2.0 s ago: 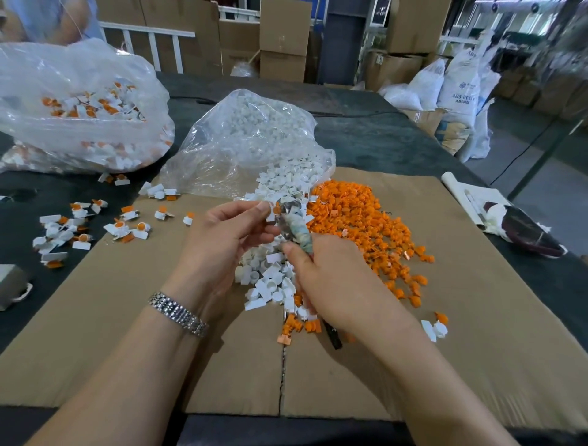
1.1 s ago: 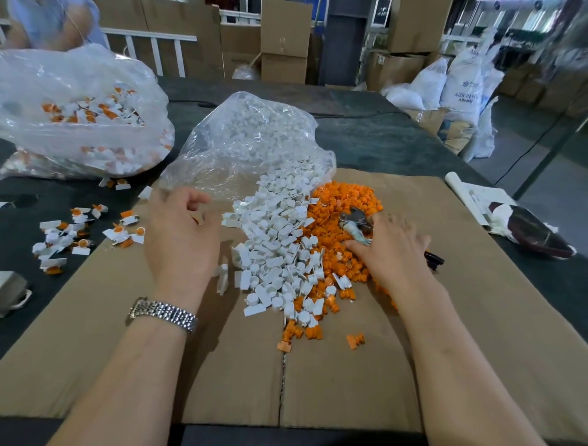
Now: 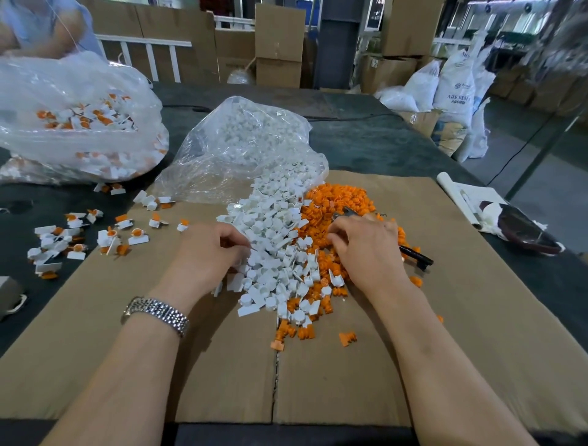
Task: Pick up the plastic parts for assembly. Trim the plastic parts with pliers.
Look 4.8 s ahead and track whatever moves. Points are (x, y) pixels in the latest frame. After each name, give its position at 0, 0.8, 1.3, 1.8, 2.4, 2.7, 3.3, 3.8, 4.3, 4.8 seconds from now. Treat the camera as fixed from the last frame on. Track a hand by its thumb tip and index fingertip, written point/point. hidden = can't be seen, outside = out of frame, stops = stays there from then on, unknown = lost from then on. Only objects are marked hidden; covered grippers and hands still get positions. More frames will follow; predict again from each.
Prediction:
pliers with taped grip: (381, 237) (381, 237) (381, 237) (381, 237) (381, 237) (381, 237) (381, 237) (362, 237) (365, 216) (304, 242)
white plastic part: (248, 248) (268, 226) (280, 226) (275, 219) (276, 220) (276, 221) (274, 226) (270, 222) (267, 217) (254, 206)
orange plastic part: (329, 237) (276, 234) (287, 223) (285, 218) (285, 224) (283, 226) (283, 230) (279, 227) (277, 221) (264, 208)
left hand: (247, 244)/(250, 244) (268, 229)/(265, 213) (283, 235)/(286, 216) (278, 229)/(284, 211) (280, 228)/(286, 217) (277, 229)/(282, 217) (278, 235)/(279, 223) (275, 232)/(276, 220) (273, 225)/(274, 215) (260, 215)/(263, 205)
right hand: (331, 227)/(329, 230) (281, 228)/(281, 227) (289, 222)/(290, 224) (294, 229)/(286, 207) (288, 235)/(287, 214) (288, 233)/(286, 215) (287, 237)/(283, 221) (357, 235)/(379, 240) (360, 221)/(373, 234) (288, 247)/(299, 273)

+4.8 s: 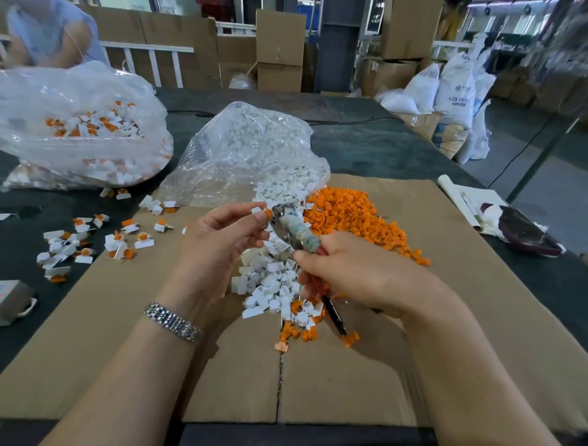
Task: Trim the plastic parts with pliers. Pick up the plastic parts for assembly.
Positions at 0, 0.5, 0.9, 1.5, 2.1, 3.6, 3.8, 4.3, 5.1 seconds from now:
pliers with taped grip: (308, 246) (300, 251) (293, 246) (354, 225) (388, 244) stops
white plastic part: (258, 211) (260, 217) (259, 219) (233, 226) (186, 238) stops
orange plastic part: (268, 213) (269, 217) (267, 218) (238, 227) (180, 244) stops
white plastic part: hidden hidden hidden hidden (250, 244) (282, 241) (282, 240) (283, 233) (281, 229)
orange plastic part: hidden hidden hidden hidden (325, 251) (289, 234) (288, 234) (289, 232) (291, 228)
left hand: (264, 219)/(266, 210) (266, 222)/(269, 217) (264, 225)/(268, 220) (226, 217)/(234, 212) (249, 242)/(255, 230) (285, 248)/(284, 223) (286, 244)/(286, 221) (288, 237)/(289, 219) (280, 231)/(286, 221)
right hand: (291, 251)/(302, 276) (278, 254)/(295, 282) (275, 249)/(298, 276) (342, 230)/(367, 231) (322, 247)/(325, 244) (297, 232)/(296, 231) (296, 233)/(297, 234) (292, 229)/(298, 238) (292, 237)/(293, 219)

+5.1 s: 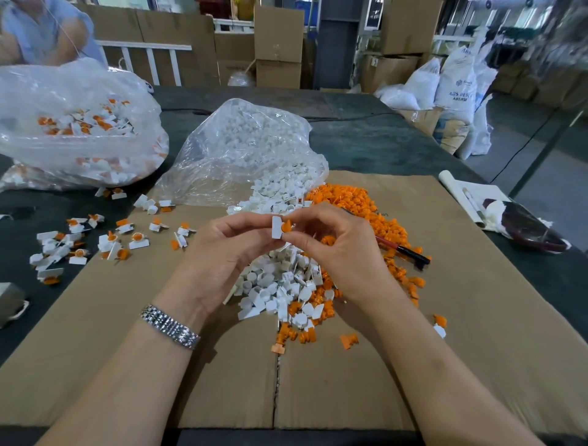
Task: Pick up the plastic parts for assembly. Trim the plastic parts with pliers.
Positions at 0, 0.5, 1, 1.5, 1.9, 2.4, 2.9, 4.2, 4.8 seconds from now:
pliers with taped grip: (390, 245) (390, 245) (356, 230) (365, 203) (298, 250) (289, 251) (337, 206) (402, 258) (402, 258)
white plastic part: (277, 227) (275, 229) (268, 228) (258, 217) (254, 213) (252, 218) (243, 224) (182, 232) (182, 232)
orange plastic part: (287, 226) (283, 231) (277, 231) (267, 219) (263, 215) (260, 220) (251, 223) (184, 226) (184, 226)
white plastic part: hidden hidden hidden hidden hidden hidden hidden (254, 249) (249, 222)
orange plastic part: hidden hidden hidden hidden hidden hidden hidden (326, 237) (316, 217)
left hand: (276, 230)/(282, 219) (277, 235)/(275, 232) (274, 233)/(272, 229) (263, 220)/(261, 218) (261, 216)/(258, 216) (260, 221)/(256, 223) (248, 214)/(248, 220) (256, 243)/(256, 244) (246, 222)/(254, 214)
right hand: (288, 235)/(289, 217) (285, 238)/(286, 222) (337, 230)/(359, 218) (356, 219)/(357, 230) (289, 259)/(291, 279) (268, 249)/(300, 277) (325, 202)/(333, 222) (325, 233)/(329, 231) (319, 217)/(317, 216)

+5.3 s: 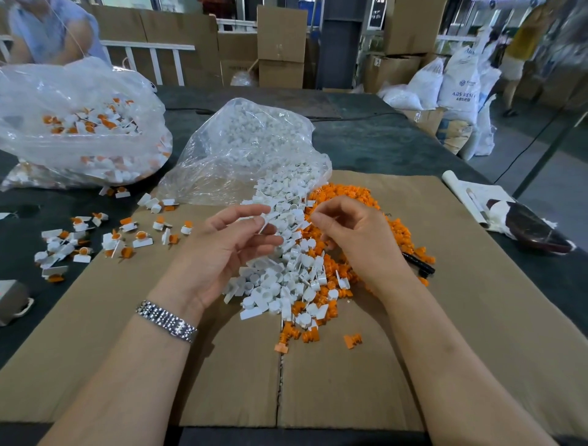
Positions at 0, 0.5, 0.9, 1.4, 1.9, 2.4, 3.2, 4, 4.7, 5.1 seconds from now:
pliers with taped grip: (411, 259) (411, 259) (411, 259) (411, 259) (411, 259) (411, 259) (358, 229) (292, 248) (295, 245) (362, 224)
white plastic part: (265, 222) (273, 233) (276, 226) (276, 223) (275, 225) (275, 224) (261, 217) (253, 212) (246, 212) (203, 225)
orange plastic part: (311, 214) (288, 218) (285, 223) (284, 218) (285, 221) (285, 225) (270, 220) (262, 214) (254, 210) (207, 220)
left hand: (263, 222)/(269, 210) (272, 231)/(283, 226) (277, 231)/(286, 217) (274, 227)/(280, 215) (274, 231)/(280, 219) (279, 230)/(280, 225) (270, 224)/(268, 218) (263, 215)/(259, 214) (249, 207)/(252, 210) (225, 224)/(229, 209)
right hand: (315, 215)/(313, 217) (298, 218)/(298, 218) (291, 224)/(294, 224) (287, 222)/(290, 223) (287, 230)/(285, 212) (286, 232)/(286, 216) (353, 236)/(373, 246) (285, 247)/(298, 270) (286, 227)/(296, 264) (350, 230)/(374, 227)

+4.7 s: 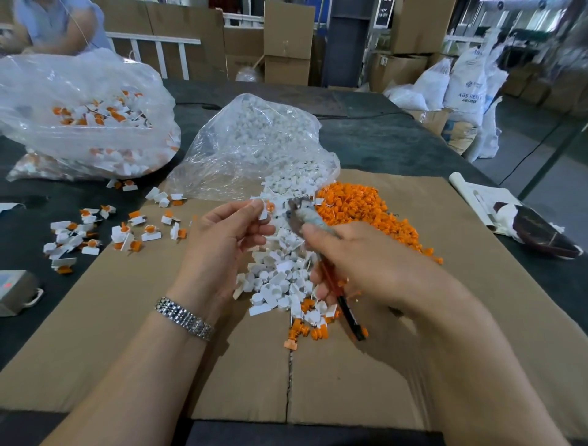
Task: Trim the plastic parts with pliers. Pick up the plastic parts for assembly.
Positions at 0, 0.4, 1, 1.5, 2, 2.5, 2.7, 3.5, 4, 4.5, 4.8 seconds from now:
pliers with taped grip: (322, 244) (375, 224) (371, 233) (412, 249) stops
white plastic part: (262, 209) (217, 220) (153, 236) stops
orange plastic part: (270, 207) (222, 216) (152, 229) stops
white plastic part: hidden hidden (250, 225) (268, 220) (292, 230) (299, 233) (292, 224) stops
orange plastic part: hidden hidden hidden (345, 253) (319, 217) (304, 226) (302, 220) (302, 228) stops
left hand: (261, 204)/(264, 207) (235, 221)/(240, 205) (251, 226)/(249, 221) (267, 226)/(264, 213) (286, 239)/(294, 224) (296, 238)/(300, 223) (289, 232)/(298, 217) (294, 235)/(298, 229) (293, 233)/(298, 230) (291, 231)/(298, 229) (294, 226)/(299, 225)
right hand: (300, 225)/(308, 261) (360, 229)/(383, 227) (347, 235)/(373, 227) (341, 251)/(337, 246) (323, 219)/(319, 213) (308, 228)/(310, 233) (300, 232)/(303, 234) (300, 236)/(303, 217) stops

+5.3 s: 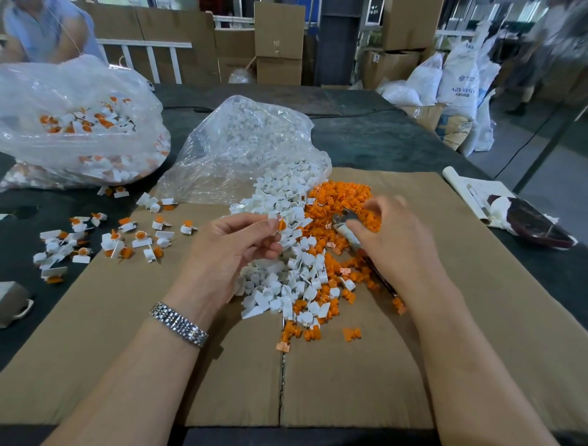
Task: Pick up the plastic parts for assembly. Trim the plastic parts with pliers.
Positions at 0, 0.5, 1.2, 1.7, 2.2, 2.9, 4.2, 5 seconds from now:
pliers with taped grip: (356, 237) (370, 201) (296, 246) (292, 247) (372, 236) (386, 245) (386, 245) hidden
white plastic part: (274, 219) (261, 212) (257, 211) (255, 214) (224, 220) (184, 228) stops
orange plastic part: (281, 224) (269, 215) (265, 212) (260, 212) (226, 216) (183, 222) stops
left hand: (277, 225)/(281, 225) (265, 216)/(266, 215) (260, 214)/(256, 217) (255, 211)/(255, 215) (200, 209)/(197, 195) (276, 254)/(284, 235) (275, 234)/(281, 215) (280, 240)/(284, 228)
right hand: (343, 220)/(361, 210) (364, 217)/(369, 234) (278, 245)/(294, 276) (268, 241)/(287, 280) (354, 243)/(380, 233) (343, 321)/(345, 306) (327, 237)/(322, 227) (327, 265)/(325, 255)

